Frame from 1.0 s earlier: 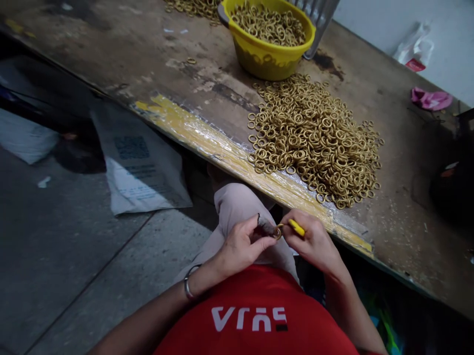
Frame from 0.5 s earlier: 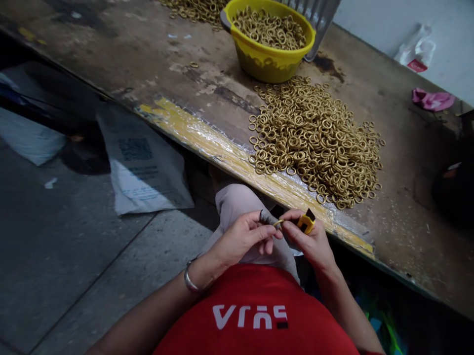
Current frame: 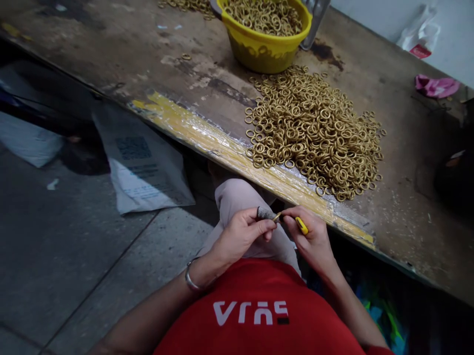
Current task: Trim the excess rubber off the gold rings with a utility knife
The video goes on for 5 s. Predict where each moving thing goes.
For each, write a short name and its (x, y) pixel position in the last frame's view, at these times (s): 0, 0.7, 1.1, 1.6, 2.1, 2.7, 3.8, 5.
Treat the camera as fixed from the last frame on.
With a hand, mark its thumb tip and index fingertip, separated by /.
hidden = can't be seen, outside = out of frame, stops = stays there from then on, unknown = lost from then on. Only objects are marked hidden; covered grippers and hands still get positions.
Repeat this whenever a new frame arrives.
yellow utility knife: (301, 225) (283, 224) (291, 177) (289, 154) (298, 178) (281, 204) (293, 176) (293, 186)
gold rubber ring: (276, 217) (274, 216) (283, 225) hidden hidden hidden hidden hidden
gold rubber ring: hidden hidden hidden hidden (270, 178) (272, 194) (266, 179) (278, 198)
left hand: (275, 223)/(272, 230) (268, 224)/(266, 233) (283, 230)/(276, 236) (274, 199)/(270, 201) (270, 178)/(270, 183) (267, 200)/(264, 209) (262, 179)/(259, 181) (273, 209)/(273, 212)
right hand: (286, 220)/(280, 218) (290, 222)/(283, 219) (295, 181)/(290, 179) (282, 152)/(280, 156) (276, 175)/(275, 181) (285, 199)/(282, 201) (277, 177)/(277, 181) (275, 187)/(276, 202)

